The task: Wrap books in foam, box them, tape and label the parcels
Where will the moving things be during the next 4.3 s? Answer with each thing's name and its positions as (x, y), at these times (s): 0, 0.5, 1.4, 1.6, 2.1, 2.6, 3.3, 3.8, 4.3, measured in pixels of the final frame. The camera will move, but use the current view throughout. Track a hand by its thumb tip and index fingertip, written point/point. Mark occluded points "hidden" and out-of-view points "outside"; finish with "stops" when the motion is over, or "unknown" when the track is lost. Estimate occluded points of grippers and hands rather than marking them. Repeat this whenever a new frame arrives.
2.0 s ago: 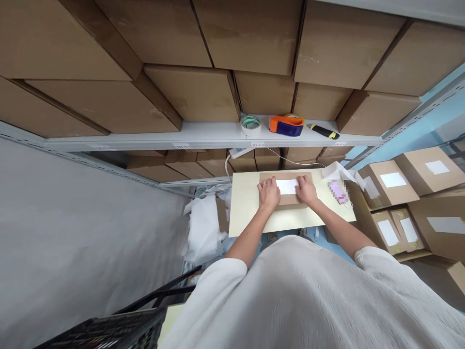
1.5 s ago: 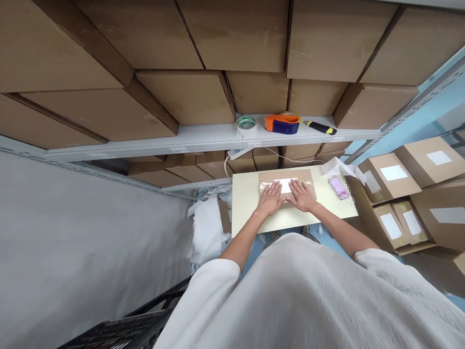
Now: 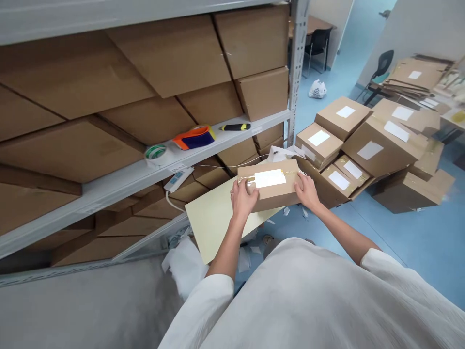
sealed cardboard parcel with white labels: (270, 184) (327, 182) (350, 172) (350, 171) (351, 171) (355, 169) (348, 171) (352, 170) (355, 167)
left hand: (255, 189)/(247, 179) (317, 183)/(312, 170) (334, 165)/(339, 144) (333, 163)/(340, 145) (329, 166)/(338, 150) (331, 164)/(339, 150) (323, 167)/(327, 162) (329, 160)/(335, 157) (340, 158)/(344, 152)
right hand: (296, 183)/(296, 173) (359, 188)/(360, 178) (368, 188)/(391, 183) (369, 185)/(391, 177) (366, 190)/(385, 181) (368, 190)/(385, 185) (360, 193)/(366, 191) (361, 194)/(370, 184) (353, 176)/(362, 168)

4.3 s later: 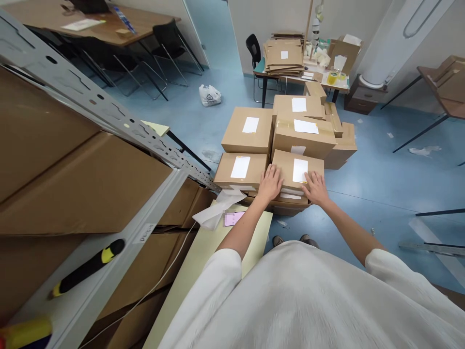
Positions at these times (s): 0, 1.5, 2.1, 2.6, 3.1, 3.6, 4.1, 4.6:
left hand: (281, 180)/(281, 170) (281, 190)/(276, 179) (267, 256)/(252, 249) outside outside outside outside outside
right hand: (303, 186)/(304, 173) (294, 186)/(288, 175) (275, 234)/(263, 229) outside outside outside outside outside

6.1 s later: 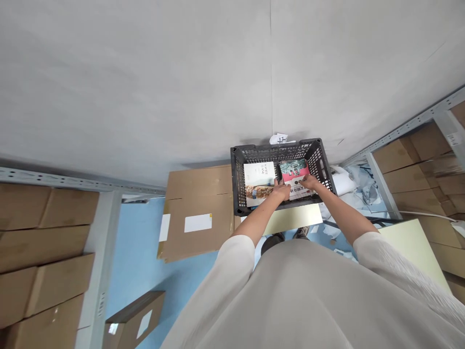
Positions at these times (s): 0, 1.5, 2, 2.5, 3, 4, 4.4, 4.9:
pink and white book: (295, 178) (329, 163) (385, 219) (402, 268) (410, 277) (397, 262) stops
left hand: (285, 198)/(290, 190) (309, 170)/(310, 158) (369, 216)/(375, 208) (392, 256)/(396, 254) (402, 271)/(403, 273) (384, 261)/(390, 262) (388, 261)/(395, 262) (384, 255)/(389, 253)
right hand: (298, 183)/(301, 180) (347, 171)/(347, 165) (406, 236)/(402, 230) (417, 287)/(413, 281) (416, 293)/(412, 289) (394, 285)/(402, 276) (399, 277)/(402, 270) (392, 279)/(402, 270)

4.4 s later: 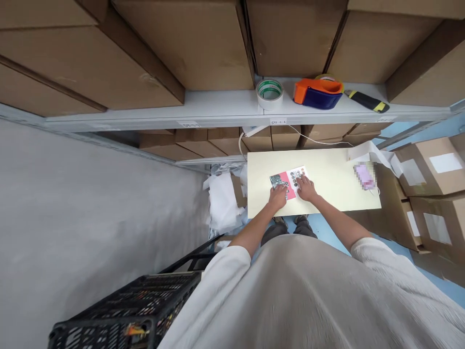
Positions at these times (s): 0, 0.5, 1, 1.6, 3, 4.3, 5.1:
pink and white book: (289, 183) (290, 183) (287, 183) (287, 185) (280, 184) (271, 181) (264, 174)
left hand: (283, 198)/(288, 187) (278, 200)/(281, 189) (279, 206)/(284, 196) (280, 207)/(283, 196) (270, 191)/(266, 184) unknown

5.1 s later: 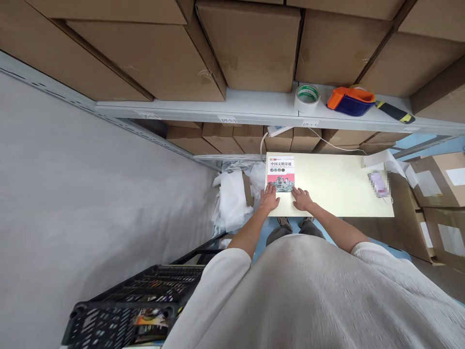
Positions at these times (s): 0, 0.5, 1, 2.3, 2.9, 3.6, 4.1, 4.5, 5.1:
black and yellow utility knife: (395, 112) (395, 112) (395, 112) (398, 117) (376, 189) (376, 192) (376, 198) stops
orange and blue tape dispenser: (350, 101) (350, 101) (350, 101) (350, 101) (350, 101) (350, 101) (350, 101) (347, 101) (368, 140)
left hand: (278, 198)/(277, 185) (277, 192)/(275, 180) (279, 191)/(277, 179) (331, 186)/(329, 179) (338, 191)/(336, 185) (333, 196)/(331, 190) (318, 189)/(317, 182) (300, 189)/(301, 183) (308, 188)/(309, 182)
right hand: (294, 203)/(290, 192) (291, 200)/(287, 187) (318, 200)/(315, 191) (393, 126)/(392, 119) (373, 195)/(372, 192) (370, 193)/(369, 192) (364, 122)/(365, 106) (350, 108)/(350, 99) (366, 156)/(367, 152)

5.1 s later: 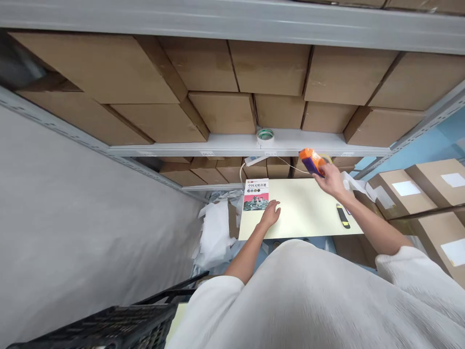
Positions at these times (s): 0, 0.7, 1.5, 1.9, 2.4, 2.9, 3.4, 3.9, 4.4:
orange and blue tape dispenser: (313, 162) (330, 209) (330, 201) (330, 206) (330, 206) hidden hidden hidden hidden
left hand: (279, 208)/(281, 203) (291, 214)/(293, 210) (292, 219)/(293, 213) (265, 243)/(264, 236) (227, 271)/(226, 262) (211, 253)/(209, 246) (220, 241)/(216, 240) (228, 237)/(226, 235) (228, 239)/(226, 236)
right hand: (314, 174)/(316, 171) (328, 216)/(330, 216) (322, 206)/(322, 205) (283, 214)/(282, 213) (238, 234)/(238, 233) (218, 216)/(218, 214) (223, 210)/(224, 208) (225, 212)/(223, 205) (224, 210)/(224, 209)

